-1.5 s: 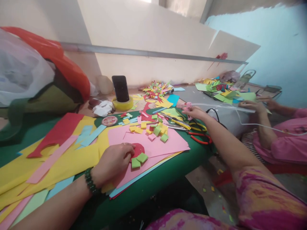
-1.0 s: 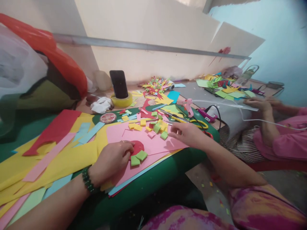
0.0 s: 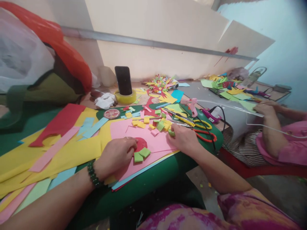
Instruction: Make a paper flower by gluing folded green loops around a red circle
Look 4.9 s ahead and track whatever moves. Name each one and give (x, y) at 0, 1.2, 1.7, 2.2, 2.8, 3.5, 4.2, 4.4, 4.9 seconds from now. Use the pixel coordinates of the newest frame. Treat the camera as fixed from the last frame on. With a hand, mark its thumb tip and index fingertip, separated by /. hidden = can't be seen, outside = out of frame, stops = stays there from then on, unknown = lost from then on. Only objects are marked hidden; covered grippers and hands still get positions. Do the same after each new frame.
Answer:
folded green paper loop: (172, 134) (146, 147) (146, 146) (146, 148) (146, 148) (146, 149) stops
right hand: (168, 134)/(172, 132) (147, 148)/(144, 148) (147, 148)/(145, 148) (153, 144)/(144, 149) (152, 143)/(145, 148) (149, 143)/(146, 148) (150, 142)/(145, 147) (151, 141)/(146, 146) (151, 147)/(147, 145)

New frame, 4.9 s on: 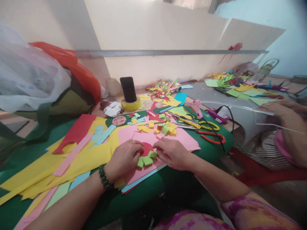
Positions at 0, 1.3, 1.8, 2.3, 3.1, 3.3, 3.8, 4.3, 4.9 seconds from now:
pink hot glue gun: (196, 107) (204, 100) (167, 143) (167, 143) (166, 142) (164, 143) (207, 98) (196, 106) (197, 107)
right hand: (157, 150)/(153, 149) (196, 107)/(198, 111) (165, 153)/(166, 156) unknown

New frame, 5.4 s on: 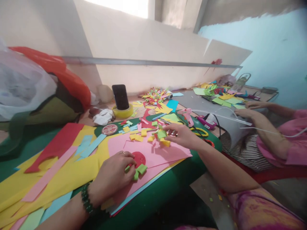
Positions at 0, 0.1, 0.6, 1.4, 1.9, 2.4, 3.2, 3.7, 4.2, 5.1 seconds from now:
folded green paper loop: (162, 134) (168, 119) (168, 88) (139, 116) (178, 112) (199, 106) (152, 151) (145, 160) stops
left hand: (133, 164)/(135, 170) (133, 164)/(135, 170) (132, 165)/(135, 170) (149, 131)/(144, 110) (141, 117)/(140, 112) (142, 109)/(140, 112) unknown
right hand: (164, 137)/(161, 130) (169, 121)/(168, 115) (168, 91)/(167, 87) (146, 122)/(142, 120) (183, 112)/(176, 111) (204, 107)/(191, 105) (155, 156)/(152, 150) (146, 163)/(145, 160) (146, 163)/(144, 162) (147, 163)/(144, 163)

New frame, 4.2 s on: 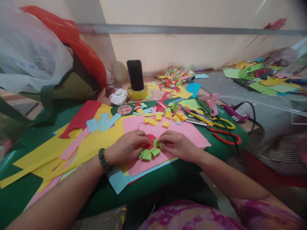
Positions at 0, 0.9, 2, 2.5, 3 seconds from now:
left hand: (142, 145)/(151, 148) (146, 146)/(157, 145) (148, 149)/(157, 148) (143, 147)/(147, 148) (141, 147)/(146, 148)
right hand: (159, 146)/(157, 145) (160, 147)/(157, 146) (165, 145)/(156, 147) (163, 147)/(154, 149) (163, 147)/(156, 148)

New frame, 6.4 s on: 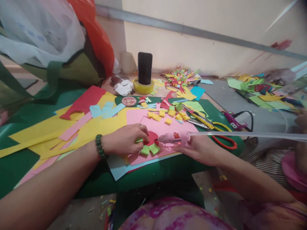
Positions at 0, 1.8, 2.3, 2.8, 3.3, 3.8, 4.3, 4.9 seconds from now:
pink hot glue gun: hidden hidden (226, 100) (215, 104) stops
folded green paper loop: (179, 118) (179, 118) (179, 118) (179, 118) (182, 106) (193, 93) (192, 90) (254, 87)
left hand: (140, 143)/(149, 147) (140, 143)/(146, 147) (141, 141)/(146, 146) (142, 141)/(146, 146) (143, 142)/(146, 146) (142, 141)/(147, 146) (147, 122)/(146, 120) (185, 97)/(185, 99)

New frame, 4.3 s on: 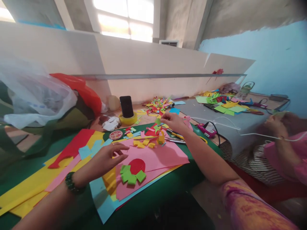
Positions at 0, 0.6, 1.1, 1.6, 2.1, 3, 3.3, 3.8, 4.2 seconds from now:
folded green paper loop: (159, 120) (194, 114) (272, 135) (182, 137) (139, 143) (139, 166) stops
left hand: (130, 153)/(130, 150) (161, 122)/(161, 124) (152, 113)/(149, 110) (163, 131)/(160, 132) (145, 139)/(138, 142) (135, 168)/(138, 172) stops
right hand: (160, 119)/(161, 121) (185, 115)/(186, 119) (251, 147)/(257, 150) (171, 134)/(171, 131) (142, 146)/(145, 139) (145, 170)/(146, 170) (145, 170)/(145, 172) stops

